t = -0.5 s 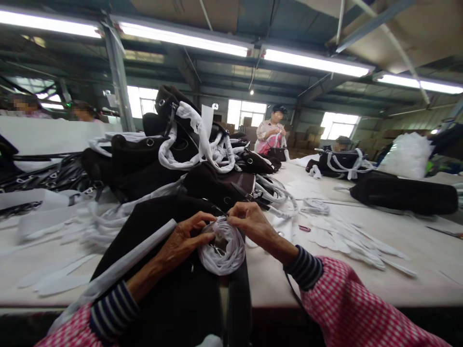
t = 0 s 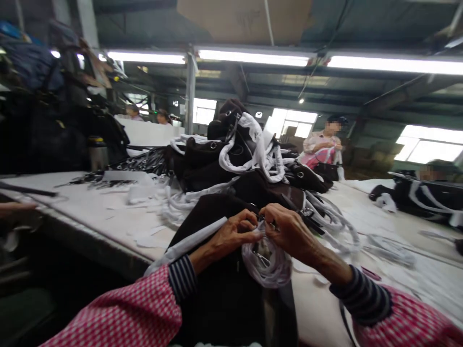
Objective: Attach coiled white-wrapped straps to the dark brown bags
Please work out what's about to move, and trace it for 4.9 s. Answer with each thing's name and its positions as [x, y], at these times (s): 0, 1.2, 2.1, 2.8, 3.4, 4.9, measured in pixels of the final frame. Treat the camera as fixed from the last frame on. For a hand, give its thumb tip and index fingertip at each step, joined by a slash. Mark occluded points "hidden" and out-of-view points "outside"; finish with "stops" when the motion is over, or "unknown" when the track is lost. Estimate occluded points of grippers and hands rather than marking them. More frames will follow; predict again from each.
coiled white-wrapped strap: [266, 258] [262, 260] [260, 261] [259, 260] [263, 260] [301, 304]
left hand: [263, 238]/[257, 229] [260, 230]/[253, 218] [254, 220]/[253, 222] [252, 222]/[250, 221] [252, 219]/[251, 220] [253, 252]/[245, 243]
right hand: [268, 222]/[267, 227] [270, 237]/[274, 239] [260, 229]/[263, 232] [256, 228]/[252, 227] [261, 223]/[262, 227] [277, 261]/[280, 265]

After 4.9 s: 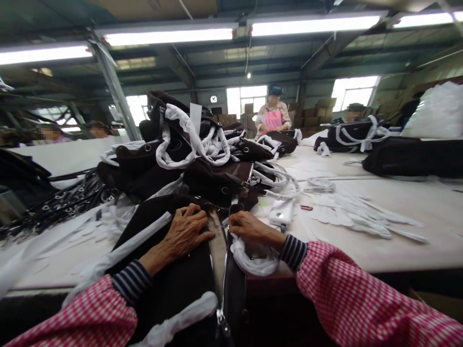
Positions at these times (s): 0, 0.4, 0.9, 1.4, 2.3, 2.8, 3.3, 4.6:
coiled white-wrapped strap: [255, 254] [247, 251] [244, 251] [245, 253] [242, 250] [238, 249] [235, 251] [233, 249]
left hand: [213, 232]/[206, 228] [209, 227]/[206, 228] [207, 227]/[211, 226] [210, 227]/[209, 225] [208, 221]/[207, 222] stops
right hand: [234, 231]/[235, 233] [223, 225]/[224, 229] [222, 228]/[224, 231] [221, 232]/[223, 233] [218, 229]/[222, 229] [216, 229]/[219, 229] [214, 228]/[219, 227] [211, 228]/[215, 227]

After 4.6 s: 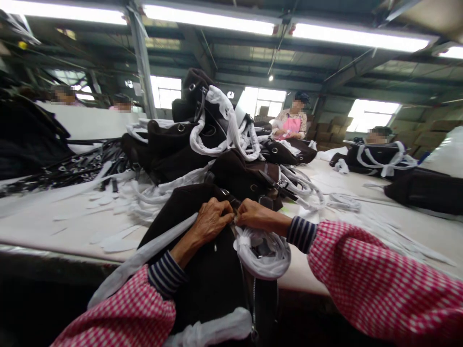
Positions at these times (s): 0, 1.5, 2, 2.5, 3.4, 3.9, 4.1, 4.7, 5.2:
coiled white-wrapped strap: [263, 252] [243, 231] [247, 231] [264, 252] [268, 257] [267, 257] [264, 255] [262, 253] [259, 253]
left hand: [233, 214]/[234, 217] [245, 211]/[241, 204] [244, 219]/[242, 217] [242, 215]/[243, 215] [243, 207]/[241, 212] [241, 212]/[241, 216] [242, 212]/[241, 215] [240, 213]/[240, 215] [239, 216]/[238, 218]

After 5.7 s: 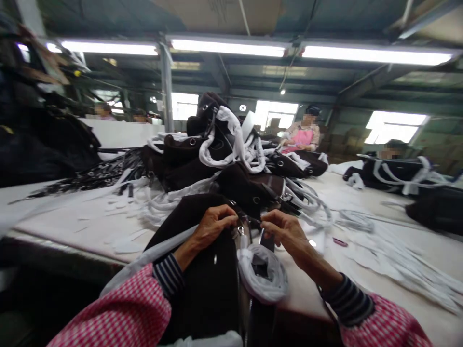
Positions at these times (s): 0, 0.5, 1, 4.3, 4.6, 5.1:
coiled white-wrapped strap: [262, 272] [266, 272] [266, 273] [316, 262] [313, 262] [315, 255]
white wrapping paper strip: hidden hidden hidden [264, 209] [381, 222] [356, 220]
left hand: [239, 218]/[237, 221] [238, 218]/[236, 222] [223, 258]/[234, 255] [271, 257]/[254, 242] [315, 284]/[311, 268] [320, 269]/[310, 257]
right hand: [261, 223]/[262, 225] [261, 272]/[259, 252] [268, 263]/[259, 250] [262, 244]/[250, 227] [370, 221]/[342, 212] [349, 240]/[333, 231]

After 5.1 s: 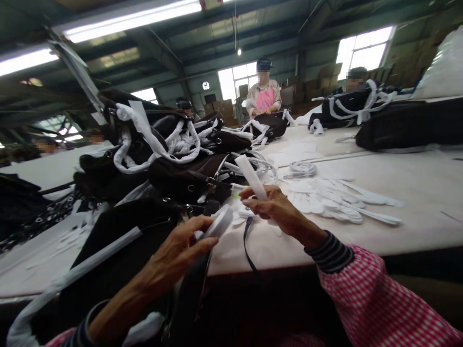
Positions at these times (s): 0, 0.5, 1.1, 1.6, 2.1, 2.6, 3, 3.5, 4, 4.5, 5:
coiled white-wrapped strap: [218, 226] [205, 224] [227, 236] [227, 240] [226, 243] [231, 236] [232, 238] stops
white wrapping paper strip: [252, 180] [226, 200] [220, 216] [220, 234] [212, 235] [219, 208] [233, 222] [228, 221] [227, 223] [221, 235] [226, 232]
left hand: [216, 238]/[220, 227] [200, 202]/[208, 206] [227, 219]/[230, 217] [218, 237]/[222, 236] [221, 239]/[227, 232] [222, 239]/[227, 230] [221, 237]/[228, 231] [221, 237]/[227, 232] [221, 238]/[227, 233] [222, 239]/[227, 233] [223, 240]/[230, 231]
right hand: [242, 202]/[239, 197] [217, 232]/[221, 225] [234, 225]/[233, 227] [232, 228]/[234, 227] [231, 238]/[232, 237] [225, 221]/[231, 222] [245, 223]/[257, 225] [242, 222]/[245, 227] [241, 218]/[242, 220] [226, 222]/[230, 226] [230, 226]/[230, 222]

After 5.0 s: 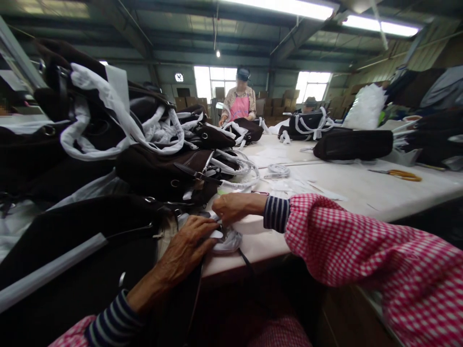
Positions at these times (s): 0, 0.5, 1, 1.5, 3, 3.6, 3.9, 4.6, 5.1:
white wrapping paper strip: [218, 229] [239, 239] [239, 232] [219, 241] [231, 250] [228, 246] [230, 243] [236, 240] [229, 244]
left hand: [217, 238]/[222, 229] [213, 231]/[220, 230] [217, 227]/[221, 221] [216, 226]/[219, 223] [222, 226]/[220, 232] [219, 222]/[214, 229] [221, 225]/[217, 222] stops
right hand: [223, 223]/[221, 220] [229, 228]/[227, 230] [224, 223]/[224, 223] [229, 225]/[224, 228] [227, 227]/[229, 237] [227, 228]/[232, 236] [231, 228]/[222, 235] [244, 224]/[229, 231] [234, 231]/[229, 235]

